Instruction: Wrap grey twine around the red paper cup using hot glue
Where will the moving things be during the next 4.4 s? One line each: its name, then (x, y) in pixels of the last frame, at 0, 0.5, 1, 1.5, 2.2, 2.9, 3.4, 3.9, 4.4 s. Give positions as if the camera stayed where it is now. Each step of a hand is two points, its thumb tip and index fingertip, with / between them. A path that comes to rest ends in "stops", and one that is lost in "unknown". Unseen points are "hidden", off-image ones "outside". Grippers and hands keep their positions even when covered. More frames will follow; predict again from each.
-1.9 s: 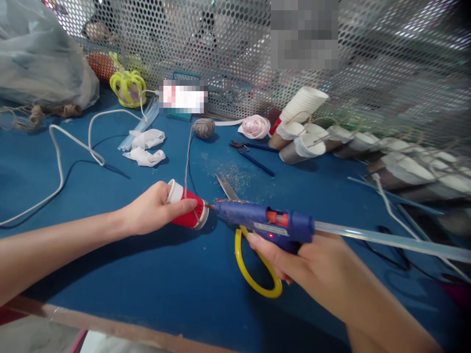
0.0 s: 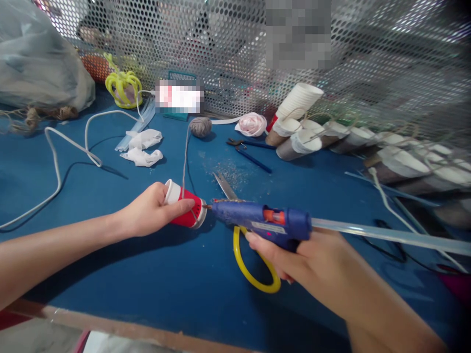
red paper cup: (185, 207) (186, 207) (186, 207) (186, 205) (186, 207) (184, 198) (187, 201) (195, 217) (192, 217)
blue hot glue gun: hidden (255, 208) (262, 217) (261, 235) (255, 208) (280, 193) (265, 171) (279, 182) (279, 182)
grey twine strand: (185, 165) (186, 164) (185, 164) (184, 165) (185, 164) (183, 161) (185, 161) (191, 161) (232, 175)
left hand: (197, 204)/(180, 223) (196, 205)/(185, 224) (197, 203)/(179, 222) (196, 200)/(181, 219) (195, 205)/(183, 224) (195, 192)/(192, 207) (197, 200)/(190, 217) (202, 227)/(184, 243) (205, 211)/(195, 228)

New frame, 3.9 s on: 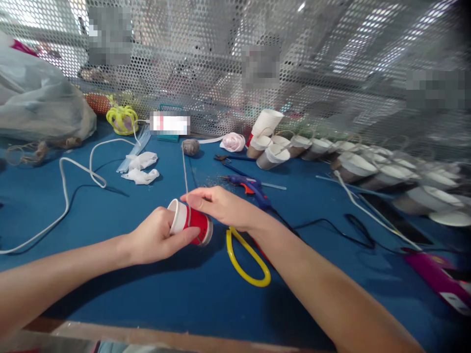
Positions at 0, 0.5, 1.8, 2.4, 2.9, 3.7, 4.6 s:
red paper cup: (191, 223) (189, 222) (191, 226) (188, 223) (186, 222) (182, 204) (188, 218)
grey twine strand: (185, 176) (217, 185) (205, 185) (197, 189) (194, 189) (187, 172) (193, 183)
left hand: (198, 230)/(184, 247) (199, 216)/(192, 232) (195, 235)/(181, 249) (191, 233)/(172, 247) (192, 222)/(177, 242) (190, 204)/(197, 209) (196, 212)/(199, 216)
right hand: (187, 201)/(190, 206) (213, 174)/(215, 180) (202, 187)/(206, 196) (196, 196)/(202, 204) (195, 198)/(201, 206) (199, 211)/(208, 212) (211, 214)/(213, 218)

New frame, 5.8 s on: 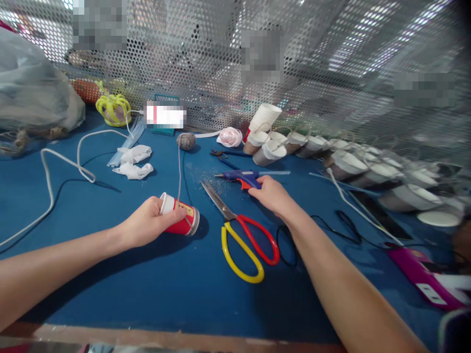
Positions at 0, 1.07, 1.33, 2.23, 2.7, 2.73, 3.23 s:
blue hot glue gun: (246, 178) (245, 225) (245, 231) (247, 228) (244, 217) (244, 217) hidden
left hand: (191, 211)/(184, 230) (188, 204)/(185, 218) (188, 204)/(185, 219) (190, 206)/(184, 222) (189, 212)/(184, 230) stops
right hand: (244, 183)/(247, 180) (238, 234)/(234, 241) (237, 242)/(243, 247) (239, 240)/(241, 244) (250, 228)/(228, 229) (250, 228)/(227, 229) unknown

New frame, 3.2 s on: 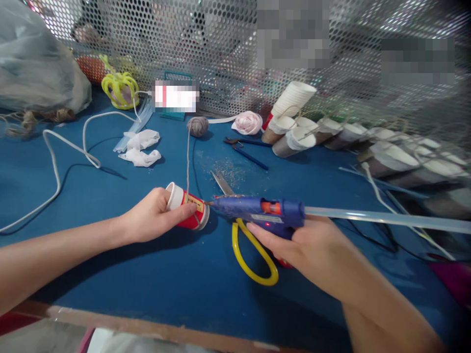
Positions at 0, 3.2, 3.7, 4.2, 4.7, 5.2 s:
blue hot glue gun: hidden (257, 208) (254, 206) (253, 204) (268, 222) (267, 233)
left hand: (197, 207)/(191, 226) (196, 209)/(183, 227) (194, 209)/(181, 227) (194, 209)/(179, 227) (196, 205)/(189, 223) (197, 204)/(197, 219)

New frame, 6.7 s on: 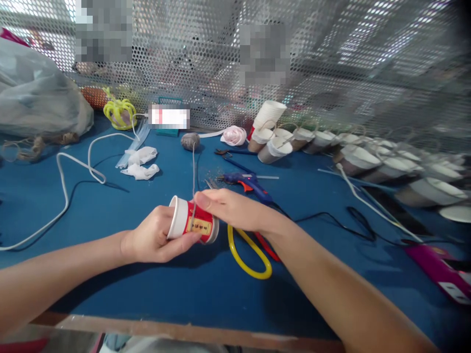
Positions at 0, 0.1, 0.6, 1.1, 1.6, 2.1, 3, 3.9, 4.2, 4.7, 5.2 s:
red paper cup: (194, 221) (195, 224) (192, 221) (192, 222) (193, 225) (193, 226) (191, 224) (181, 202) (180, 202) (185, 203) (186, 213)
grey twine strand: (194, 176) (191, 176) (224, 182) (223, 180) (216, 181) (211, 180) (197, 183) (191, 168) (189, 168) (189, 169) (191, 173)
left hand: (198, 234)/(186, 247) (198, 236)/(188, 250) (202, 218)/(196, 233) (199, 225)/(197, 239) (195, 235)/(189, 250) (195, 238)/(189, 251) (193, 236)/(193, 246) (185, 184)/(188, 196) (187, 185)/(192, 195) (193, 207)/(202, 209) (195, 198)/(200, 207)
right hand: (192, 197)/(198, 219) (179, 209)/(182, 214) (217, 170)/(219, 178) (214, 169)/(219, 179) (210, 176)/(213, 186) (204, 182)/(210, 192) (193, 196)/(201, 206) (207, 180)/(212, 189) (192, 205)/(203, 206) (201, 200)/(209, 204) (205, 227)/(213, 234)

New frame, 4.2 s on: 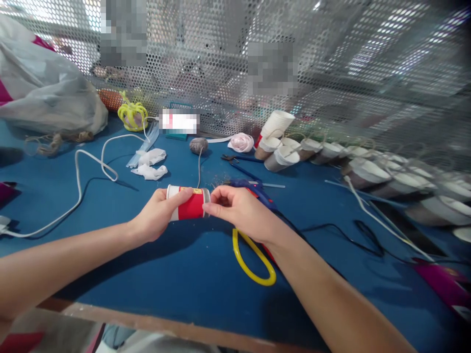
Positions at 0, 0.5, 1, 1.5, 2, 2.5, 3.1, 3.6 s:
red paper cup: (188, 203) (193, 204) (194, 214) (195, 219) (197, 215) (193, 210) (189, 206) (189, 206)
blue hot glue gun: (252, 187) (252, 187) (252, 187) (252, 187) (252, 187) (254, 186) (267, 203) (248, 220)
left hand: (196, 187)/(200, 197) (201, 208)/(210, 211) (204, 200)/(207, 209) (208, 219)/(205, 227) (207, 219)/(205, 223) (202, 214)/(203, 219) (199, 209)/(188, 219) (201, 206)/(197, 214)
right hand: (200, 207)/(210, 208) (210, 202)/(216, 207) (212, 229)/(220, 236) (214, 235)/(197, 210) (260, 182)/(258, 183) (261, 195)/(263, 187) (250, 217)/(251, 227) (249, 235)/(234, 235)

